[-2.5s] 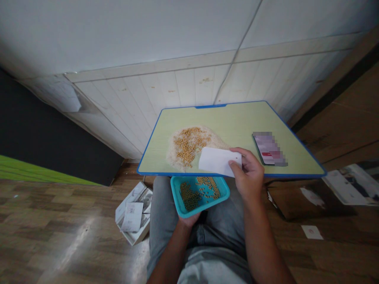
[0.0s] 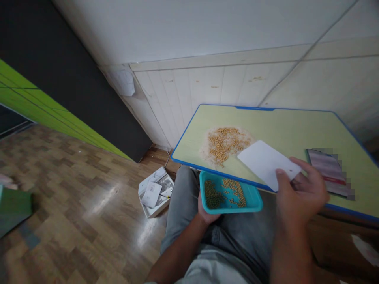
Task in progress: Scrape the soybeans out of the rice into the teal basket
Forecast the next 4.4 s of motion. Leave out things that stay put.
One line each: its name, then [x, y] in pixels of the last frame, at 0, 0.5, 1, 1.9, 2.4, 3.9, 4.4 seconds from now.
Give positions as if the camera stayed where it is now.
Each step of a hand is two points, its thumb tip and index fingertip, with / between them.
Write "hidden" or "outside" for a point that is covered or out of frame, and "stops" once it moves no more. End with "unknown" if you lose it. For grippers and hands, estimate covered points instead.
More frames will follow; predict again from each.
white plastic scraper card: [268, 164] [271, 164] [271, 154] [271, 137] [273, 138] [259, 143] [260, 143]

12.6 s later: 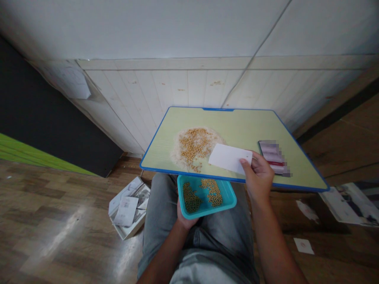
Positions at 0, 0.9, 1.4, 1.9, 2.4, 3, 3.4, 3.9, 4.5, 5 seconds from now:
white plastic scraper card: [230, 159] [228, 166] [226, 163] [220, 168] [234, 164] [230, 166] [236, 161] [219, 157] [218, 159] [220, 163]
right hand: [239, 157]/[243, 154] [237, 162]/[240, 157] [237, 162]/[240, 159] [230, 166]/[233, 162] [243, 163]/[247, 160] [240, 164]/[244, 159] [245, 161]/[251, 157] [228, 156]/[231, 152] [227, 157]/[231, 153] [229, 160]/[232, 155]

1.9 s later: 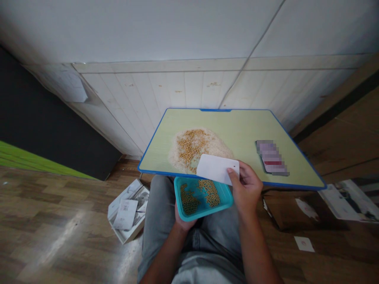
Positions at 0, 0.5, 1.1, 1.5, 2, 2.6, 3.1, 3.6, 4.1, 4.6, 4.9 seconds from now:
white plastic scraper card: [218, 170] [231, 165] [227, 167] [233, 161] [217, 158] [216, 160] [217, 165] [212, 160] [211, 164] stops
right hand: [227, 167]/[230, 163] [240, 164]/[244, 160] [237, 164]/[241, 159] [242, 161]/[248, 158] [225, 157]/[229, 153] [225, 158]/[228, 154] [226, 161]/[229, 156] [221, 160]/[223, 155] [220, 161]/[222, 156] [221, 161]/[224, 157] [222, 162]/[225, 157]

